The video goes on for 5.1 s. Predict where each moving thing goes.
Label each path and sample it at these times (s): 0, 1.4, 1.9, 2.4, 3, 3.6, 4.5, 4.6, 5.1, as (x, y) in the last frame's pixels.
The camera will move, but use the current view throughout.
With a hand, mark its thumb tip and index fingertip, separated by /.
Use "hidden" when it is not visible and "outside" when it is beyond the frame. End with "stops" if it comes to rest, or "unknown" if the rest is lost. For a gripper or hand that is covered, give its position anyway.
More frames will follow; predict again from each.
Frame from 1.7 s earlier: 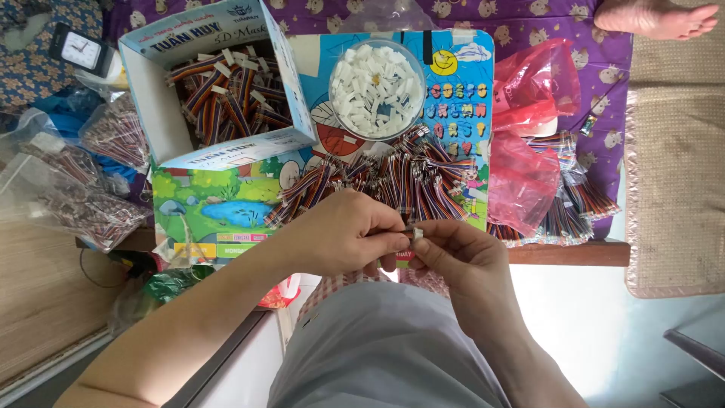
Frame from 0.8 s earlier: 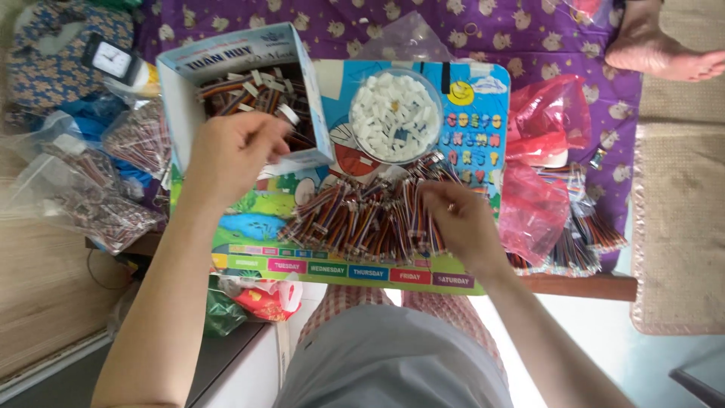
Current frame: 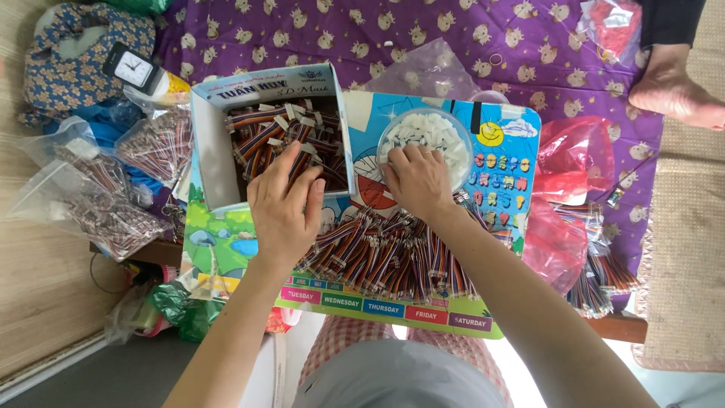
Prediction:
multicolored ribbon cable: hidden (396, 276) (461, 326) (472, 346) (473, 341) (424, 315) (380, 396) (375, 396) (391, 350)
handful of white plastic connectors: hidden hidden (464, 373) (468, 391) (465, 388) (460, 389) (449, 393) (441, 390) (426, 344)
left hand: (319, 181)/(319, 170) (389, 287)/(392, 280) outside unknown
right hand: (385, 168)/(394, 162) (403, 278)/(395, 300) (451, 331)/(452, 354) (461, 352)/(456, 367) (458, 351)/(452, 361) (399, 347)/(389, 349) (418, 348)/(403, 336) (414, 346)/(403, 331) (427, 322)/(413, 302)

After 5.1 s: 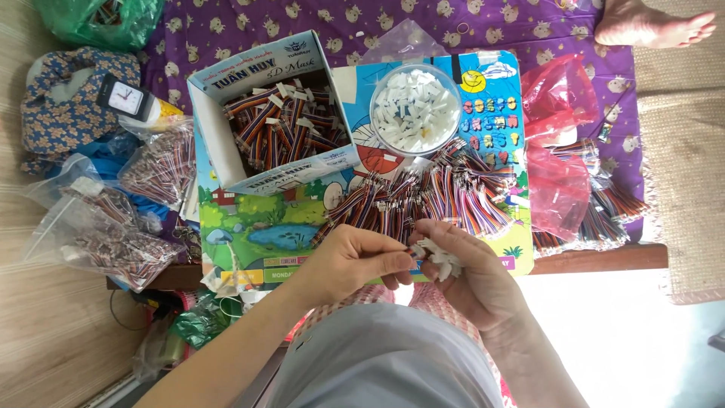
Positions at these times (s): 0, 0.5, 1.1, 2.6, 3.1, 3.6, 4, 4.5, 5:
multicolored ribbon cable: (406, 254) (404, 261) (402, 268) (406, 268) (403, 257) (406, 251) (404, 250) (392, 239) hidden
handful of white plastic connectors: (439, 260) (442, 276) (464, 272) (465, 273) (457, 262) (458, 262) (450, 265) (444, 252) (451, 267)
left hand: (409, 261)/(416, 268) (410, 274)/(413, 283) (404, 273)/(402, 284) (407, 277)/(397, 290) (405, 268)/(393, 282) (403, 261)/(390, 283) (397, 253)/(376, 274) (375, 228)/(380, 244) (390, 222)/(366, 233)
right hand: (435, 237)/(419, 227) (417, 259)/(404, 248) (425, 272)/(418, 258) (427, 272)/(419, 262) (414, 261)/(415, 255) (414, 257)/(415, 250) (409, 258)/(410, 252) (405, 245)/(406, 236) (441, 231)/(429, 224)

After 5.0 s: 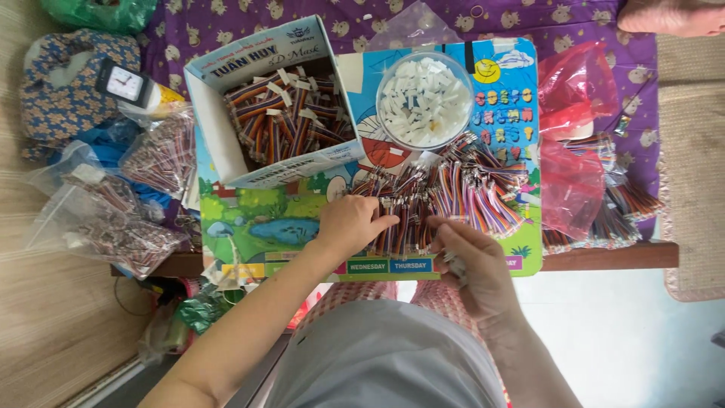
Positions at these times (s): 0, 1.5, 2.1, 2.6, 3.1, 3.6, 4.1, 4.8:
multicolored ribbon cable: hidden (407, 208) (405, 269) (410, 235) (415, 263) (418, 280) (417, 277) (383, 275)
handful of white plastic connectors: (455, 265) hidden (442, 251) (449, 253) (448, 279) (461, 264) (459, 263) (474, 272)
left hand: (394, 215)/(368, 226) (416, 228)/(423, 225) (431, 243)/(441, 249) (416, 244)/(424, 245) (417, 271)/(423, 273) (417, 286)/(423, 289) (417, 285)/(422, 290) (414, 280)/(417, 285)
right hand: (447, 229)/(434, 220) (408, 240)/(405, 246) (433, 227)/(423, 225) (447, 219)/(421, 210) (424, 249)/(416, 245) (431, 265)/(421, 250) (427, 269)/(419, 255) (435, 274)/(427, 252)

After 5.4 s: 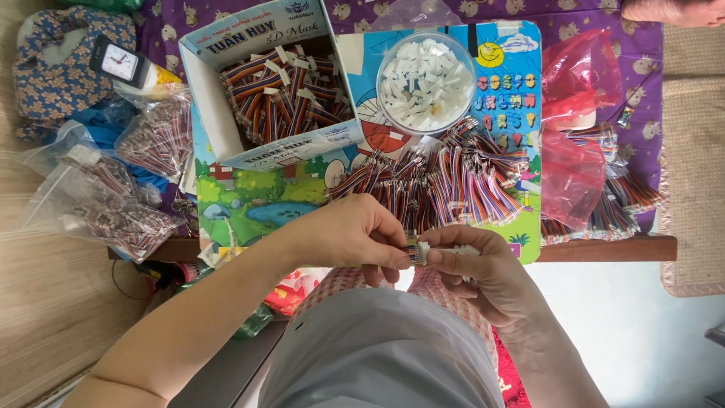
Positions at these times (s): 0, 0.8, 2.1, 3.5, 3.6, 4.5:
multicolored ribbon cable: (409, 250) (408, 249) (407, 232) (263, 75) stops
multicolored ribbon cable: hidden hidden hidden (462, 186) (453, 177) (434, 240)
handful of white plastic connectors: (466, 254) (456, 256) (450, 246) (495, 232) (498, 231) (497, 244)
left hand: (407, 266)/(415, 266) (404, 259)/(407, 264) (396, 234)/(393, 256) (483, 204)/(493, 207) (471, 183)/(483, 188) (464, 234)/(474, 239)
right hand: (428, 262)/(423, 245) (417, 259)/(417, 245) (410, 243)/(410, 233) (474, 214)/(468, 220) (464, 216)/(461, 221) (466, 202)/(454, 199)

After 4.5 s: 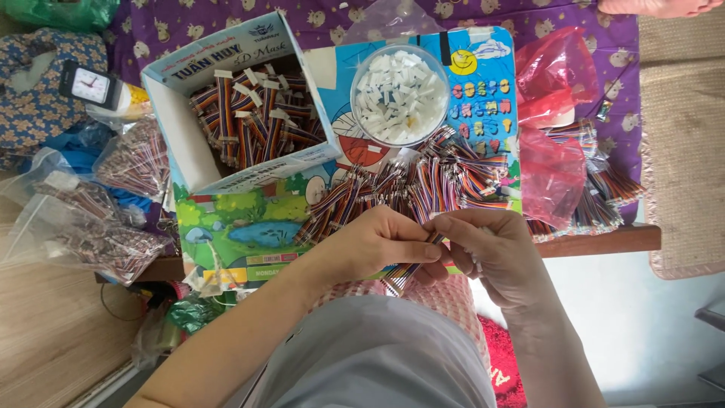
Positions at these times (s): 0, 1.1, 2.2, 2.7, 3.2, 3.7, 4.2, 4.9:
multicolored ribbon cable: (412, 263) (426, 224) (380, 280) (373, 280) (369, 279) (370, 278) (373, 279) (406, 269)
handful of white plastic connectors: (475, 263) (475, 253) (471, 284) (472, 273) (469, 272) (468, 273) (468, 274) (459, 268)
left hand: (440, 258)/(450, 262) (426, 233)/(435, 232) (416, 285)/(422, 286) (410, 288)/(417, 291) (410, 285)/(405, 298) (409, 282)/(404, 295) (410, 286)/(403, 297) (400, 281)/(409, 284)
right hand: (442, 222)/(431, 218) (466, 226)/(438, 202) (441, 275)/(429, 262) (436, 280)/(429, 267) (430, 282)/(424, 269) (432, 277)/(427, 266) (430, 279)/(426, 267) (421, 275)/(418, 266)

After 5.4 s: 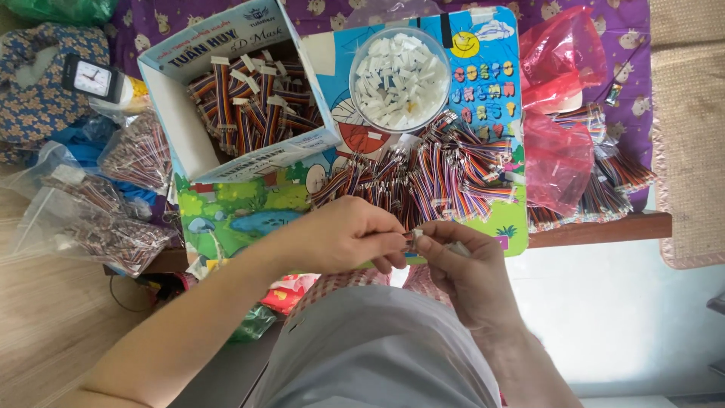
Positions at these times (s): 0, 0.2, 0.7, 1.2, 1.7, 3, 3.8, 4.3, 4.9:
multicolored ribbon cable: hidden hidden hidden hidden hidden hidden (498, 191) (430, 203) (403, 276)
handful of white plastic connectors: (458, 248) (457, 249) (451, 252) (446, 254) (452, 260) (448, 253) hidden hidden (485, 240)
left hand: (403, 247)/(406, 264) (393, 246)/(401, 260) (398, 245)/(394, 262) (394, 243)/(383, 266) (401, 241)/(392, 242) (400, 238)/(392, 241) (367, 177)/(375, 173) (446, 215)/(455, 213) (440, 256)/(452, 258)
right hand: (417, 246)/(418, 238) (417, 248)/(418, 239) (411, 251)/(412, 243) (410, 249)/(410, 242) (418, 245)/(416, 238) (416, 239)/(413, 232) (506, 207)/(511, 200) (435, 231)/(434, 232) (433, 230)/(429, 222)

